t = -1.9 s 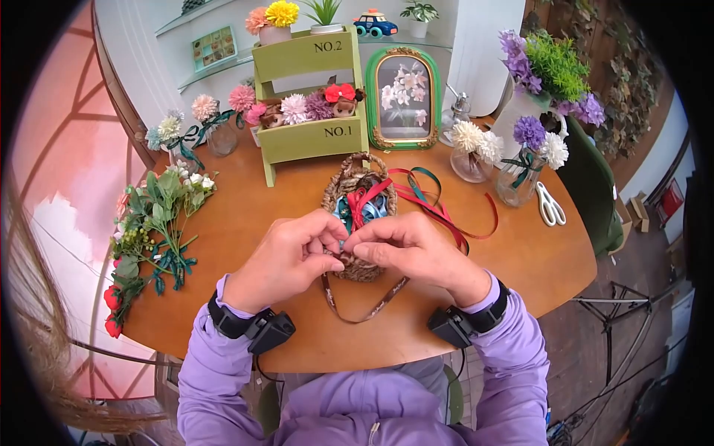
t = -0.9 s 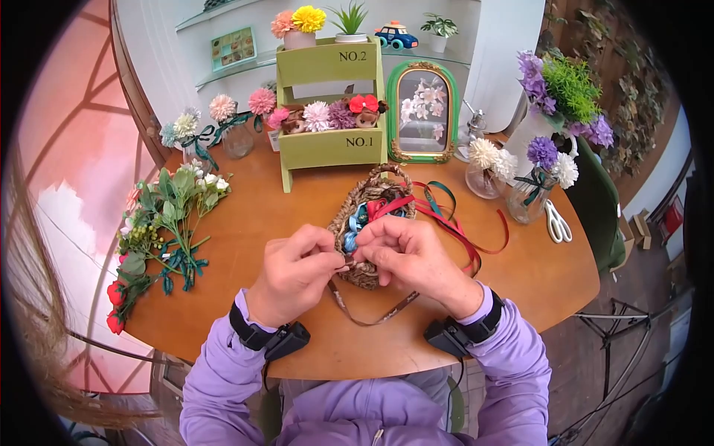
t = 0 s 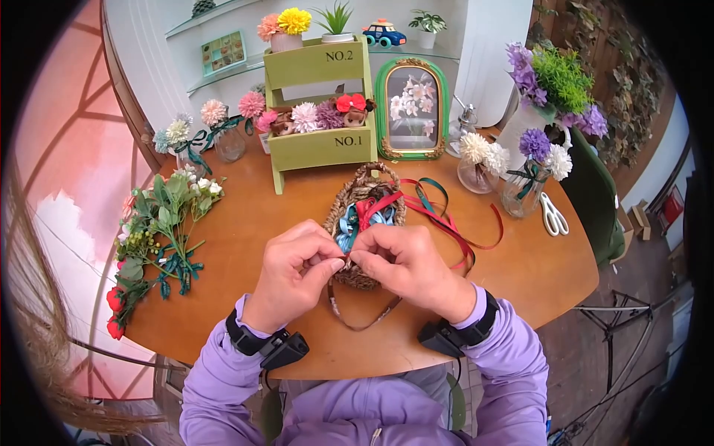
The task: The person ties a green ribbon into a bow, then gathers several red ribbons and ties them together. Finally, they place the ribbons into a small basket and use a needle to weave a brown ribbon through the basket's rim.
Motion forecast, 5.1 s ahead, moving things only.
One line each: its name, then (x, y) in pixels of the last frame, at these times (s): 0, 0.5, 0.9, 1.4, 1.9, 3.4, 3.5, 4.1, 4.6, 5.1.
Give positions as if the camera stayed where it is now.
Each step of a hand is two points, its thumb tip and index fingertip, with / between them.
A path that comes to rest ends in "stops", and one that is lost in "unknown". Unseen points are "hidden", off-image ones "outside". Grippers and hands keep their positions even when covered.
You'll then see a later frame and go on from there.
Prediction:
small woven wicker basket: (366, 221) (366, 221) (363, 212) (356, 210) (357, 212) (365, 213) (365, 213) (360, 216) stops
brown ribbon: (359, 328) (366, 334) (370, 331) (375, 324) (380, 333) (385, 322) (384, 323) (381, 320) (390, 316) (388, 309)
small metal needle: (346, 260) (353, 262) (335, 234) (350, 237) hidden hidden hidden hidden hidden hidden
left hand: (337, 262)/(338, 258) (339, 262)/(344, 258) (320, 236)/(323, 233) (335, 260)/(342, 257) (342, 243)/(346, 240) (331, 233)/(338, 231) (329, 234)/(335, 233) (316, 225)/(327, 222) (300, 229)/(318, 229) (312, 248)/(315, 235)
right hand: (360, 260)/(360, 252) (363, 274)/(366, 256) (361, 240)/(359, 230) (373, 238)/(369, 233) (376, 260)/(378, 255) (359, 278)/(346, 267) (357, 281)/(341, 265) (358, 280)/(343, 267) (358, 276)/(345, 266) (356, 273)/(345, 271)

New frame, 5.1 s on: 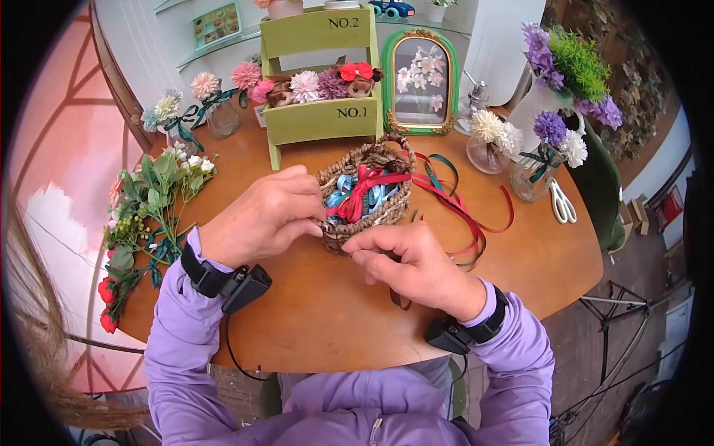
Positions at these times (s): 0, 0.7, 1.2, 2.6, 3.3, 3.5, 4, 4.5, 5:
small woven wicker basket: (364, 195) (365, 195) (363, 193) (360, 192) (358, 191) (355, 190) (357, 189) (353, 192) (348, 191)
brown ribbon: (400, 301) (368, 304) (346, 305) (348, 286) (342, 277) (340, 275) (335, 268) (324, 266) (322, 265)
left hand: (314, 231)/(317, 216) (330, 240)/(326, 225) (317, 230)/(325, 223) (309, 224)/(319, 218) (310, 225)/(323, 220) (312, 229)/(315, 222) (314, 227)/(315, 223) (302, 220)/(302, 194) (308, 237)/(305, 235)
right hand: (366, 260)/(353, 257) (352, 289)/(329, 264) (366, 223)/(368, 216) (339, 212)/(337, 210) (326, 279)/(330, 272) (312, 277)/(305, 265) (350, 233)/(356, 225) (342, 233)/(347, 224) (340, 233)/(343, 225)

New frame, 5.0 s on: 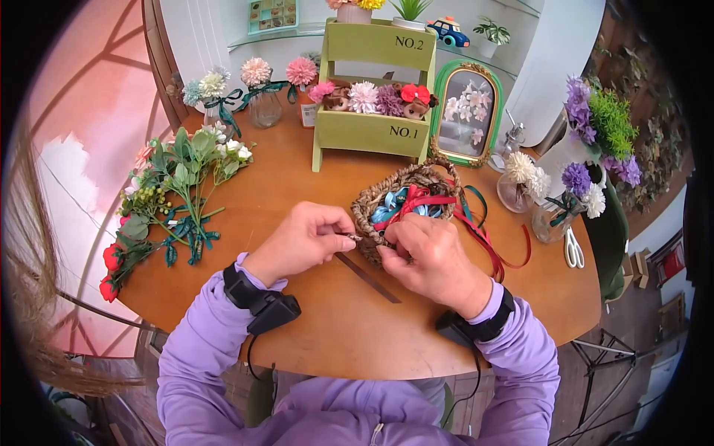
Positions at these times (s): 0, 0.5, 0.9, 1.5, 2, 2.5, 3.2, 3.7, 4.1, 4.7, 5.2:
brown ribbon: (364, 275) (339, 274) (359, 285) (372, 276) (371, 273) hidden hidden hidden hidden (402, 279) (404, 277)
left hand: (354, 246)/(352, 243) (351, 224)/(361, 225) (353, 225)/(360, 226) (356, 227)/(354, 222) (352, 221)/(346, 211) (362, 231)/(361, 200) (366, 230)/(364, 200) (374, 237)/(389, 223) (373, 238)/(384, 233) (375, 235)/(387, 233) (374, 235)/(392, 233)
right hand: (389, 248)/(396, 241) (391, 250)/(398, 239) (391, 248)/(395, 236) (389, 250)/(393, 238) (391, 249)/(395, 240) (389, 248)/(393, 240) (390, 250)/(397, 243) (390, 249)/(395, 243) (391, 249)/(398, 243) (393, 228)/(392, 226) (394, 234)/(396, 231)

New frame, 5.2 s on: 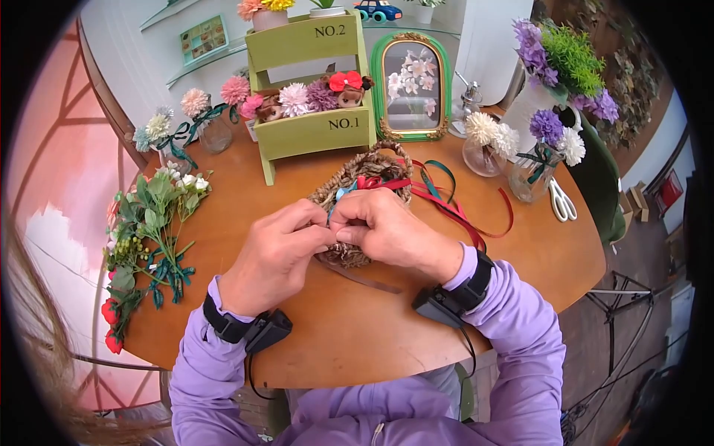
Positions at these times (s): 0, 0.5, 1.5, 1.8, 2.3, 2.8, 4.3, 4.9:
brown ribbon: (359, 279) (377, 284) (364, 279) (363, 278) (336, 272) (327, 203) (341, 232) (345, 226)
small metal needle: hidden hidden hidden hidden (335, 206) (327, 196) (341, 230) (333, 243)
right hand: (342, 235)/(344, 231) (352, 260)/(339, 237) (338, 239)/(321, 235) (341, 243)/(330, 247) (339, 208)/(335, 210) (331, 210)/(321, 207) (362, 232)/(351, 220) (365, 208)/(366, 204)

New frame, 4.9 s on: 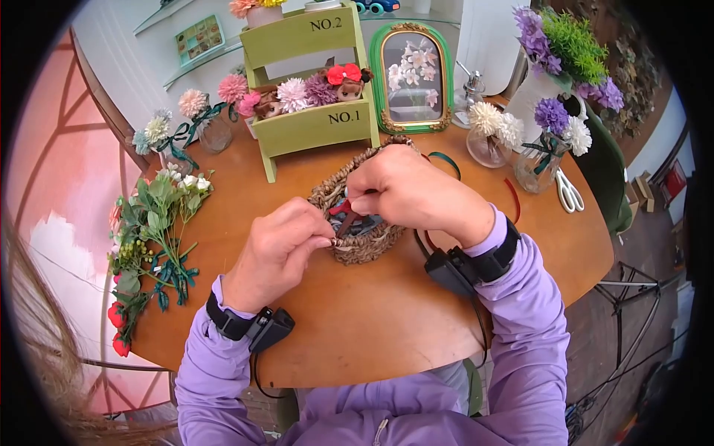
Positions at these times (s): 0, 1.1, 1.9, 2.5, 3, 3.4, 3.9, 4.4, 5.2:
small woven wicker basket: (365, 205) (364, 203) (362, 205) (356, 207) (357, 210) (361, 209) (367, 215) (368, 217) (366, 223)
brown ribbon: (347, 223) (305, 271) (295, 287) (341, 313) (326, 290) (320, 293) (322, 287) (272, 256) (318, 215)
small metal needle: (335, 241) (324, 250) (322, 252) (308, 232) hidden hidden hidden hidden hidden
left hand: (321, 240)/(325, 235) (318, 253)/(327, 234) (321, 263)/(317, 264) (303, 231)/(300, 236) (295, 216)/(295, 221) (303, 210)/(299, 225) (304, 204)/(305, 220) (283, 197)/(273, 198) (310, 237)/(314, 210)
right hand: (367, 204)/(369, 199) (327, 322)/(309, 296) (327, 325)/(312, 304) (338, 222)/(323, 213) (326, 223)/(311, 213) (330, 220)/(311, 207) (331, 219)/(323, 213) (324, 208)/(323, 202) (321, 186)/(326, 166)

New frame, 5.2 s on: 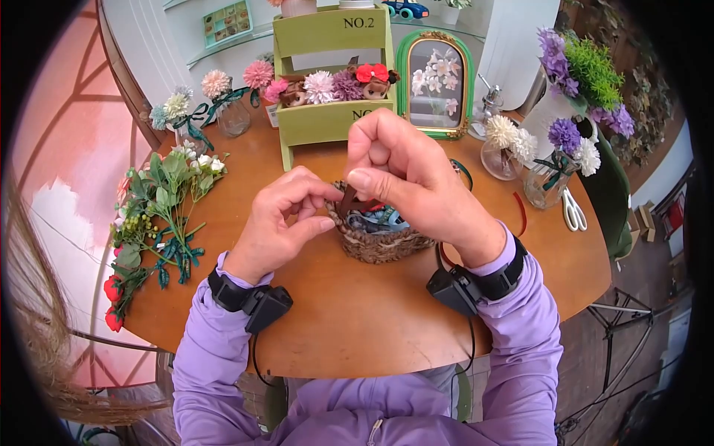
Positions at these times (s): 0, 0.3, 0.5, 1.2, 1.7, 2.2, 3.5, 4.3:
brown ribbon: (347, 201) (367, 195) (378, 195) (350, 241) (348, 302) (356, 289) (306, 227) (355, 194)
small metal needle: hidden hidden hidden hidden (343, 252) (334, 237) hidden hidden
left hand: (329, 225)/(336, 199) (335, 237)/(344, 212) (338, 237)/(345, 211) (338, 269)/(333, 273) (341, 262)/(336, 268) (329, 234)/(329, 247) (327, 187)/(323, 193) (333, 199)/(324, 196)
right hand: (354, 173)/(360, 155) (380, 153)/(385, 137) (398, 153)/(399, 138) (320, 299)/(304, 287) (370, 223)/(373, 214) (368, 235)/(366, 232) (349, 203)/(355, 205) (360, 147)/(357, 166)

